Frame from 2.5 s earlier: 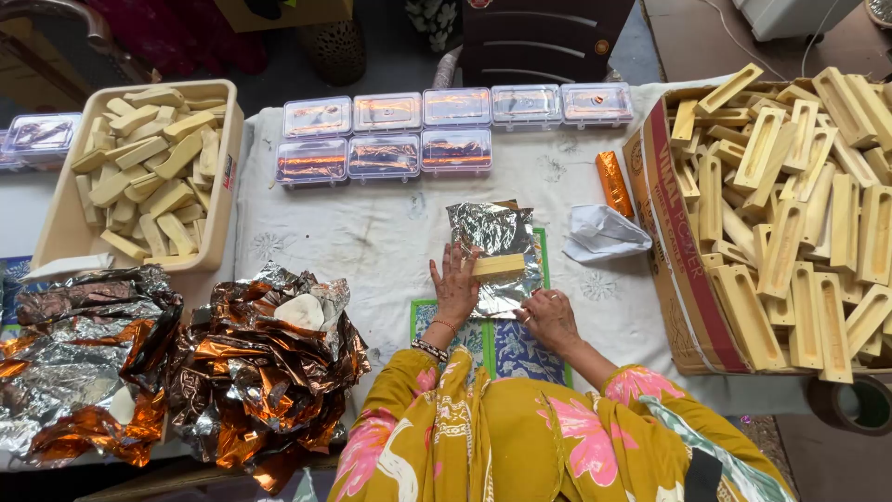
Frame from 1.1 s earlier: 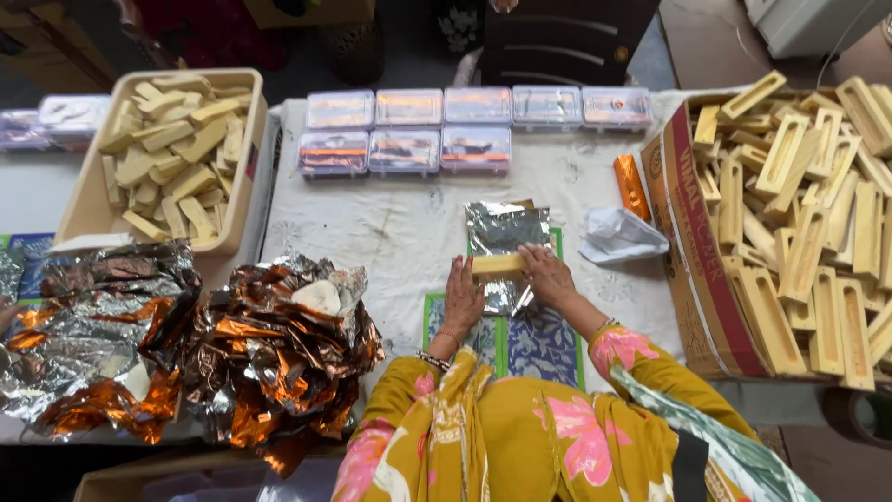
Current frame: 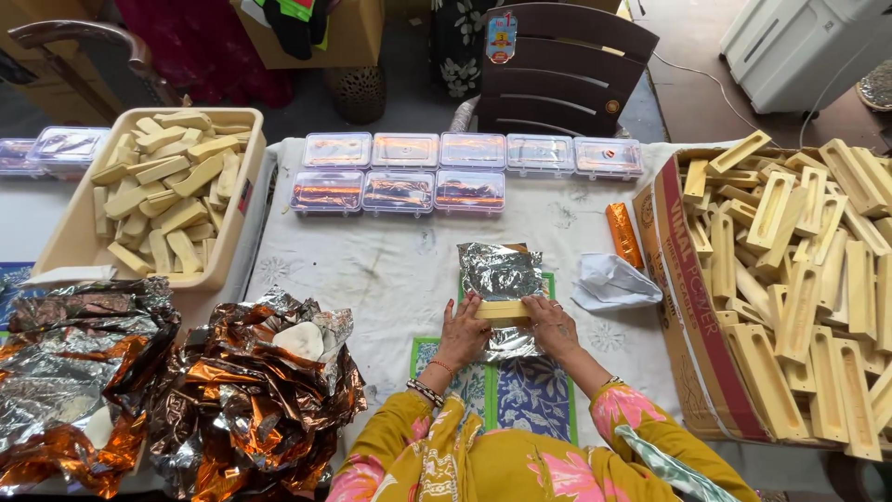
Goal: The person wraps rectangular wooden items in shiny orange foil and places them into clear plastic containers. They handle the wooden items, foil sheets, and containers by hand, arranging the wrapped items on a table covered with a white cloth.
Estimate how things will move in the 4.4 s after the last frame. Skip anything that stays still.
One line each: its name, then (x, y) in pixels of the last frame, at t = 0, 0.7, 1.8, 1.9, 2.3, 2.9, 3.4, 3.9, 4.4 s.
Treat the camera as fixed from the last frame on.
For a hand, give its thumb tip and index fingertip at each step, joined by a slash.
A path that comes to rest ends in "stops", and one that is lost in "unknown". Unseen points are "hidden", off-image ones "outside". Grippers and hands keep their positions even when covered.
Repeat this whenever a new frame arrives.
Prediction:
left hand: (493, 334)/(488, 330) (485, 309)/(481, 307) (496, 344)/(490, 334) (495, 338)/(491, 329) (490, 321)/(485, 318) (491, 340)/(491, 315) (486, 306)/(480, 312) (490, 312)/(481, 314) (479, 313)/(472, 309)
right hand: (524, 328)/(523, 298) (516, 336)/(522, 301) (524, 330)/(521, 302) (524, 331)/(522, 302) (515, 335)/(522, 303) (529, 320)/(522, 304) (518, 334)/(523, 303) (539, 332)/(524, 305) (534, 309)/(532, 300)

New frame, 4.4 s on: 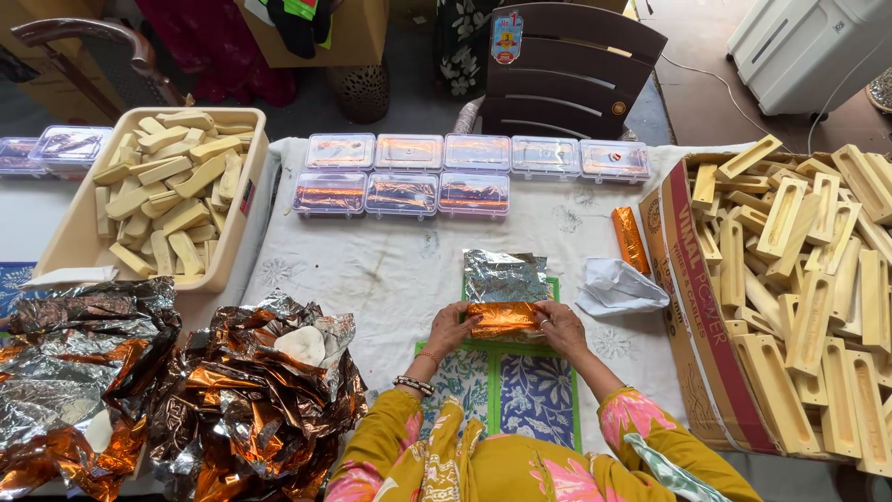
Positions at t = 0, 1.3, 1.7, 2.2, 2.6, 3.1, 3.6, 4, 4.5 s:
left hand: (481, 317)/(475, 313) (521, 366)/(519, 347) (536, 392)/(534, 387) (489, 324)/(491, 313) (477, 329)/(488, 315) (477, 324)/(484, 306) (479, 312)/(482, 301) (476, 305)/(480, 295) (473, 307)/(479, 293)
right hand: (537, 313)/(535, 304) (537, 313)/(540, 306) (536, 313)/(538, 305) (536, 314)/(538, 306) (543, 309)/(544, 303) (523, 325)/(519, 309) (530, 315)/(520, 299) (532, 330)/(521, 323) (534, 314)/(555, 277)

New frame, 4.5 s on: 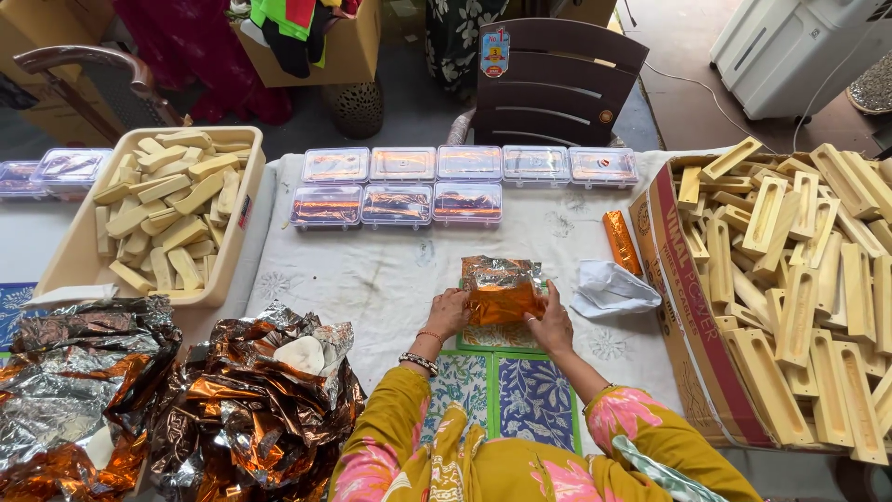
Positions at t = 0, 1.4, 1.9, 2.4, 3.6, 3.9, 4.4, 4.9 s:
orange and silver foil sheet: (502, 298) (497, 313) (496, 303) (499, 311) (493, 313) (492, 314) (494, 323) (496, 330)
right hand: (529, 315)/(548, 278) (522, 311)/(520, 299) (532, 303)/(519, 286) (533, 313)/(520, 295) (521, 314)/(508, 291) (521, 315)/(507, 283) (523, 317)/(507, 287) (523, 308)/(513, 294)

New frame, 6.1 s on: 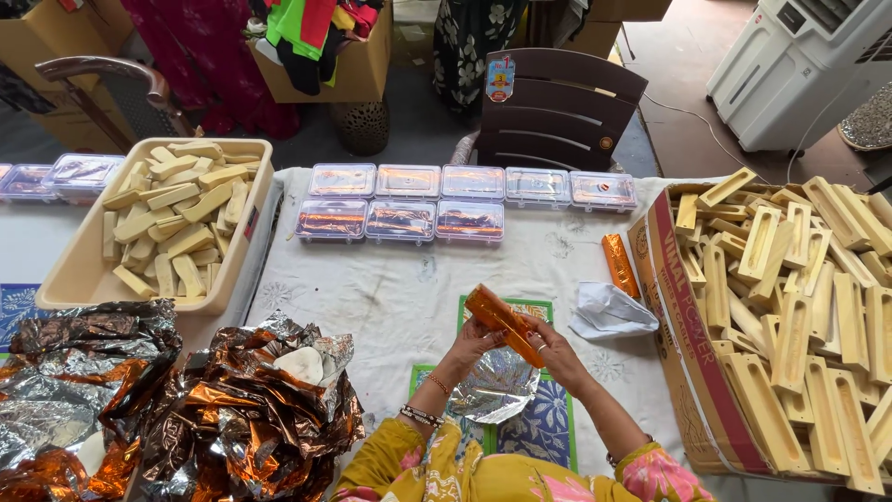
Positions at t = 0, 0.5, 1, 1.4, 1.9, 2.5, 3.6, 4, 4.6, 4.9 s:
orange and silver foil sheet: (502, 339) (499, 347) (504, 372) (492, 381) (495, 382) (485, 382) (495, 379) (496, 391) (494, 398) (494, 399)
white cloth: (610, 312) (610, 312) (610, 312) (602, 318) (629, 379) stops
left hand: (505, 333)/(503, 315) (487, 330)/(485, 309) (488, 365)/(491, 350) (472, 370)/(474, 359) (477, 372)/(478, 362) (475, 373)/(476, 359) (489, 382)/(485, 359) (343, 443)/(319, 443) outside outside
right hand: (529, 336)/(518, 316) (533, 349)/(518, 336) (556, 331)/(551, 324) (613, 351)/(609, 326) (644, 418)/(648, 388) (502, 374)/(502, 343) (520, 385)/(513, 366) (523, 391)/(515, 369) stops

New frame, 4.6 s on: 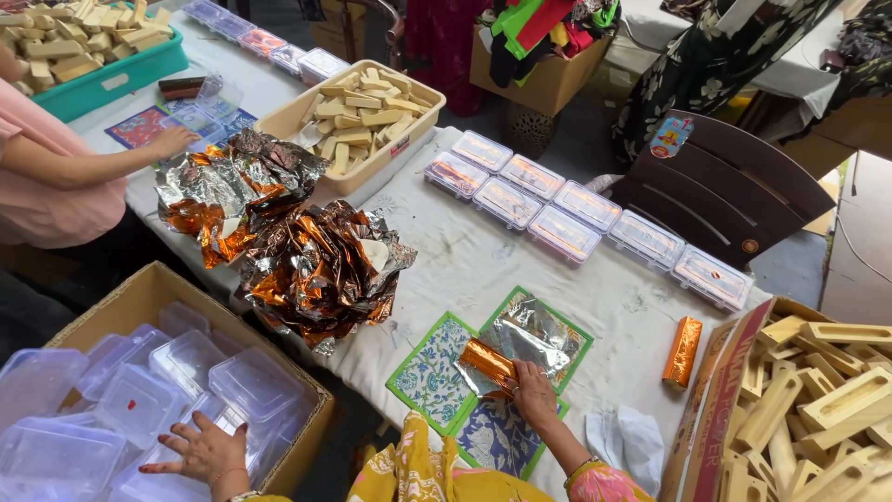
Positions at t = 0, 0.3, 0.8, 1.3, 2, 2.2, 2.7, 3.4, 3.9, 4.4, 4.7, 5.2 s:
clear plastic container: (237, 443) (237, 443) (237, 443) (240, 439) (267, 315) (386, 259) (503, 277) (508, 297) (516, 297) (507, 292) stops
left hand: (244, 428)/(194, 420) (269, 440)/(224, 411) (270, 454)/(222, 408) (242, 433)/(205, 426) (260, 305)/(243, 264) (371, 254)/(369, 228) (488, 283)/(481, 269) (496, 300)/(512, 278) (509, 274)/(512, 280) (487, 329)/(500, 320) (490, 323)/(507, 314) (486, 297)/(478, 312)

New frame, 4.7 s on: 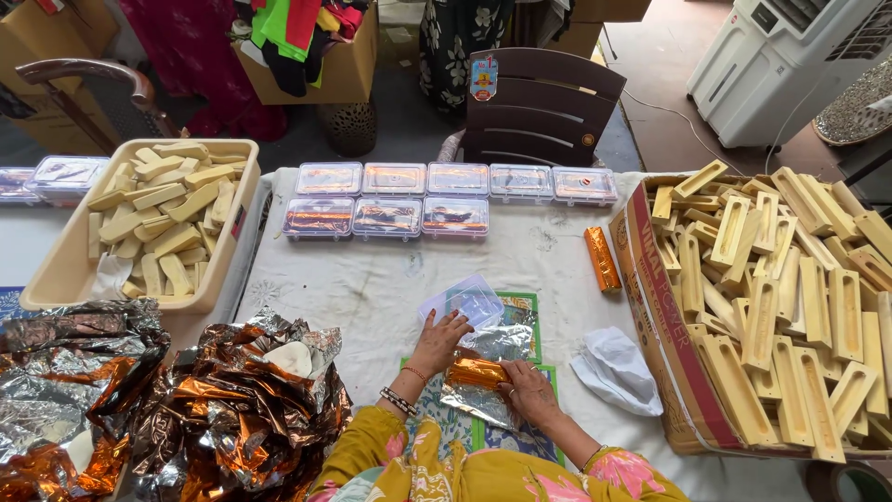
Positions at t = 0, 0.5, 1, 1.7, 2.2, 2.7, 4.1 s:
clear plastic container: (461, 307) (452, 301) (451, 298) (456, 297) (459, 296) (464, 293) (472, 289)
left hand: (460, 348)/(471, 329) (438, 324)/(439, 342) (433, 311)/(433, 323) (435, 312)/(436, 327) (424, 327)/(426, 300) (454, 315)/(449, 315) (452, 302)/(446, 305)

